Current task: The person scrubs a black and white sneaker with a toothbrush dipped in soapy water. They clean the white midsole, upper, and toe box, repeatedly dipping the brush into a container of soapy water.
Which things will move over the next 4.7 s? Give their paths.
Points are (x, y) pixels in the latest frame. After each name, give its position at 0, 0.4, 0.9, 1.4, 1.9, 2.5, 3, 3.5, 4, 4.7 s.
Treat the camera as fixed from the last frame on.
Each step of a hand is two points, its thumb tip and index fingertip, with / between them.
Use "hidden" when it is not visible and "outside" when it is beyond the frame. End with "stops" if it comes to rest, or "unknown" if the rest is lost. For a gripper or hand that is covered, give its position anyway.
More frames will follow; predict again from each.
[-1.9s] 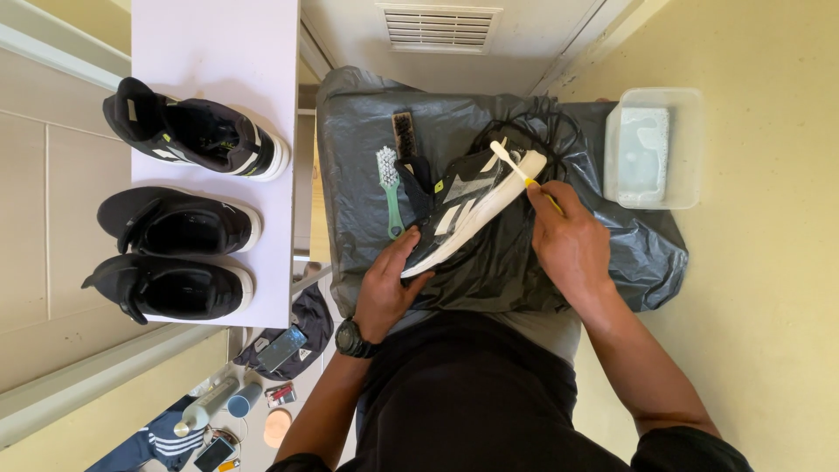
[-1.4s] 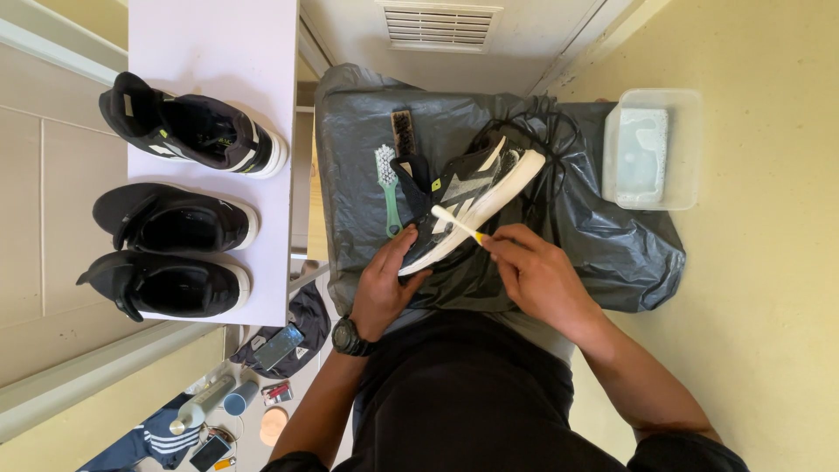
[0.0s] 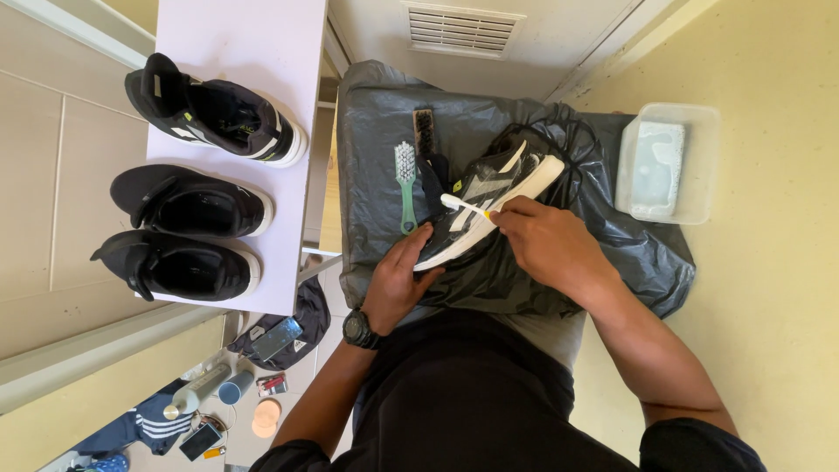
black and white sneaker: (485, 202) (484, 201) (485, 201) (488, 200) (486, 201) (486, 203) (485, 202) (452, 193) (452, 192) (518, 201)
white and yellow toothbrush: (485, 214) (494, 184) (489, 213) (547, 169) (502, 193) (523, 182) (497, 204) (515, 198) (546, 198) (616, 191)
left hand: (443, 267)/(432, 225) (444, 268)/(431, 225) (444, 268)/(431, 225) (445, 268)/(433, 225) (444, 268)/(432, 224) (444, 268)/(432, 224) (443, 267)/(430, 225) (406, 257)/(397, 215) (415, 261)/(405, 229) (464, 258)/(471, 230)
right hand: (501, 220)/(496, 226) (519, 201)/(507, 198) (512, 221)/(504, 226) (569, 189)/(553, 179) (525, 211)/(509, 202) (541, 202)/(527, 191) (516, 221)/(505, 214) (530, 219)/(522, 210) (560, 220)/(554, 208) (625, 216)/(624, 200)

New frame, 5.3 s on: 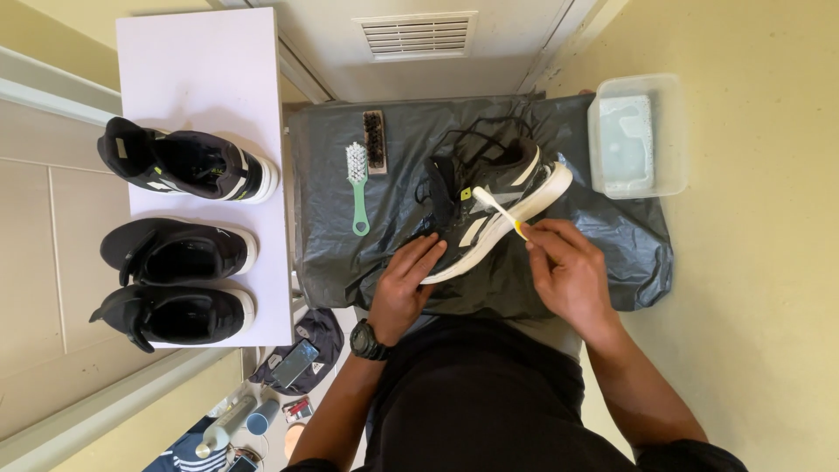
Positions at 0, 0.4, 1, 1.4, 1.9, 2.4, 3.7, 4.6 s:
white and yellow toothbrush: (513, 222) (558, 198) (640, 156) (666, 177) (568, 209) (566, 169) (554, 206) (567, 190)
left hand: (441, 271)/(444, 239) (442, 271)/(447, 243) (433, 276)/(446, 246) (433, 271)/(444, 241) (438, 271)/(450, 238) (440, 273)/(456, 248) (468, 240)/(470, 204) (465, 240)/(474, 207)
right hand: (530, 241)/(522, 233) (575, 218)/(566, 212) (658, 179)/(642, 167) (672, 207)/(672, 189) (576, 236)/(575, 224) (579, 194)/(572, 181) (563, 225)/(557, 219) (581, 210)/(572, 207)

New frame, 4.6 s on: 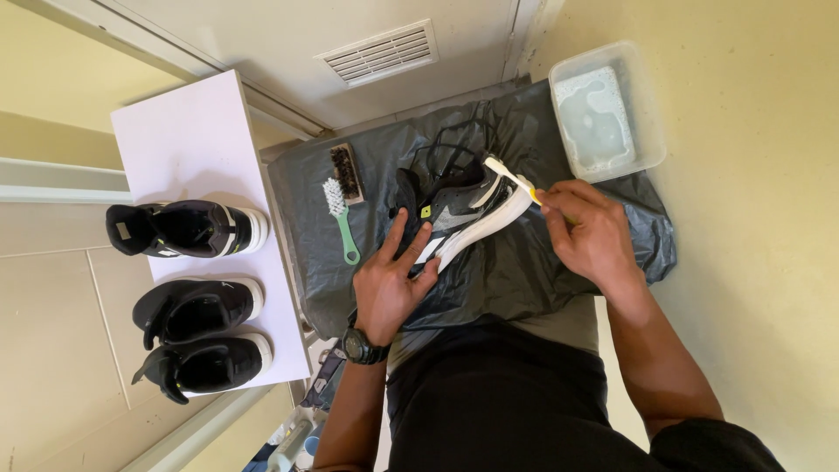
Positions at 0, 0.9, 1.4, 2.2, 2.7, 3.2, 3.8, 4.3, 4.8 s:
white and yellow toothbrush: (527, 187) (529, 167) (519, 216) (526, 184) (530, 202) (543, 212) (540, 196) (496, 239) (508, 235)
right hand: (546, 205)/(536, 204) (549, 180)/(539, 176) (534, 236)/(527, 234) (539, 205)/(534, 206) (542, 223)/(537, 223) (555, 232)/(550, 233) (549, 216)/(546, 211) (506, 258)/(500, 253) (519, 253)/(515, 247)

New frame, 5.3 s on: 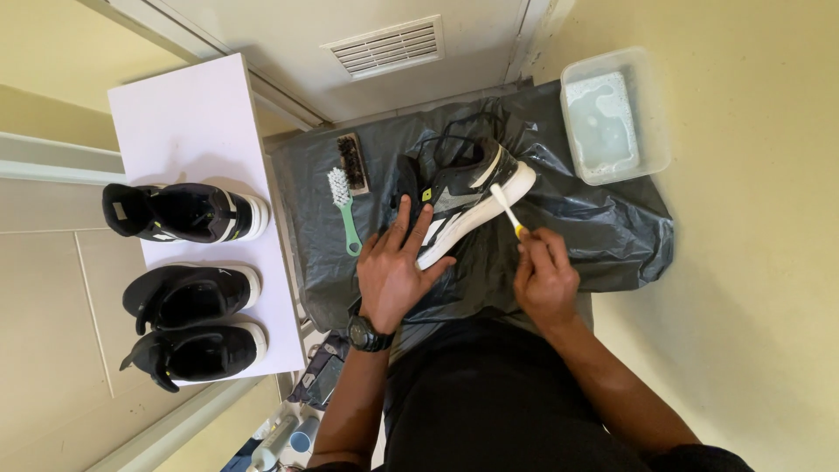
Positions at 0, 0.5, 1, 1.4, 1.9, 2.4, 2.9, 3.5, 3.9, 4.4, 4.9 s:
black and white sneaker: (459, 205) (447, 200) (449, 202) (446, 204) (442, 204) (442, 208) (443, 209) (445, 209) (447, 203) (441, 201) (440, 200)
white and yellow toothbrush: (514, 222) (466, 257) (508, 204) (482, 209) (452, 234) (455, 214) (452, 246) (459, 208) (448, 249) (448, 256) (435, 242)
left hand: (455, 258)/(431, 208) (422, 243)/(413, 203) (444, 257)/(425, 218) (448, 260)/(420, 229) (447, 260)/(420, 235) (451, 266)/(424, 239) (452, 265)/(425, 240) (454, 269)/(428, 242) (455, 268)/(419, 249) (453, 267)/(412, 255) (449, 264)/(413, 254)
right hand: (522, 244)/(519, 239) (480, 270)/(472, 267) (519, 225)/(516, 219) (495, 229)/(491, 225) (473, 250)/(467, 247) (476, 229)/(467, 224) (470, 264)/(468, 256) (487, 224)/(478, 217) (471, 267)/(464, 259) (469, 274)/(465, 266) (456, 260)/(450, 255)

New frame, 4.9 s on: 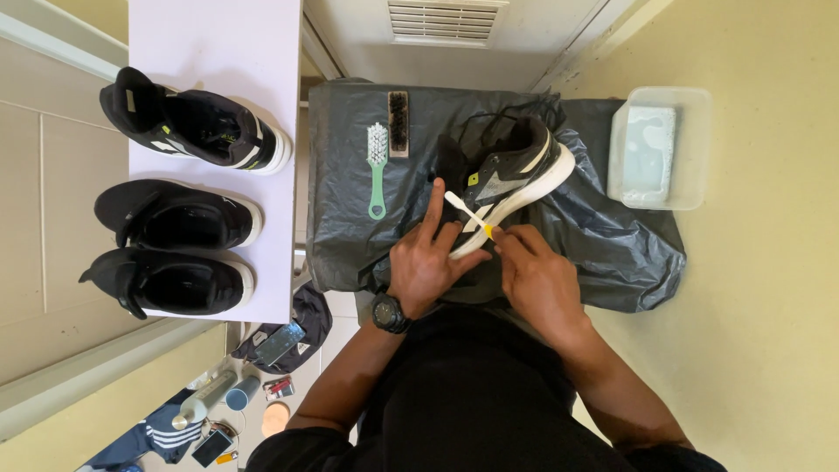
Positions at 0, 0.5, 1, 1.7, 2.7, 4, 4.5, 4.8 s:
black and white sneaker: (501, 182) (503, 186) (503, 213) (567, 211) (492, 187) (482, 181) stops
white and yellow toothbrush: (481, 223) (531, 231) (649, 195) (700, 197) (681, 169) (698, 194) (579, 213) (496, 216)
left hand: (492, 247)/(457, 229) (496, 260)/(464, 235) (487, 275)/(490, 264) (541, 199)/(546, 197) (481, 185)/(479, 177) (466, 166)/(479, 150) (456, 171)/(461, 142) (451, 174)/(457, 146)
right hand: (500, 245)/(493, 239) (549, 251)/(541, 246) (651, 235)/(659, 204) (698, 238)/(708, 210) (689, 206)/(691, 177) (695, 234)/(702, 208) (581, 243)/(585, 220) (504, 243)/(500, 223)

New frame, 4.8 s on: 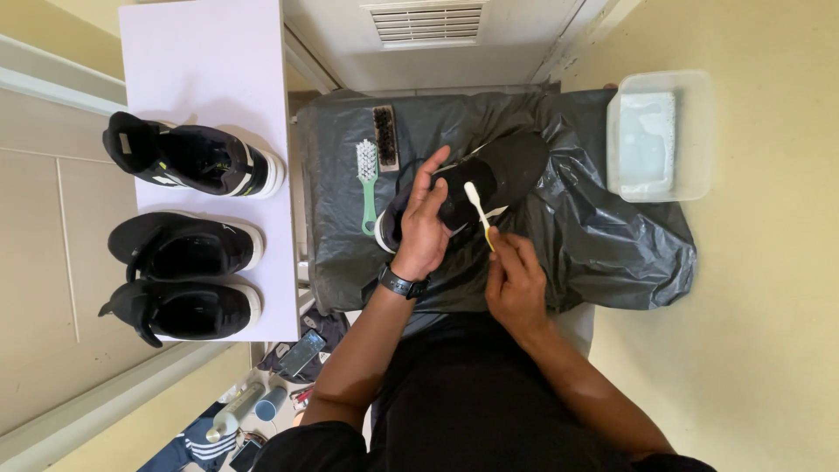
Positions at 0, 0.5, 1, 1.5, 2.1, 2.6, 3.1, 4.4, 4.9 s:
white and yellow toothbrush: (485, 224) (511, 210) (486, 224) (673, 154) (675, 152) (481, 238) (481, 241) (492, 219) (486, 234)
left hand: (437, 185)/(441, 156) (429, 186)/(438, 158) (445, 186)/(436, 152) (456, 192)/(415, 141) (451, 197)/(412, 144) (435, 188)/(415, 155) (434, 188)/(419, 159) (430, 194)/(415, 164) (423, 181)/(412, 149)
right hand: (496, 251)/(489, 231) (521, 235)/(516, 217) (498, 250)/(491, 231) (691, 191)/(679, 165) (680, 193)/(684, 161) (497, 260)/(489, 244) (497, 260)/(487, 247) (511, 242)/(496, 229) (507, 253)/(491, 241)

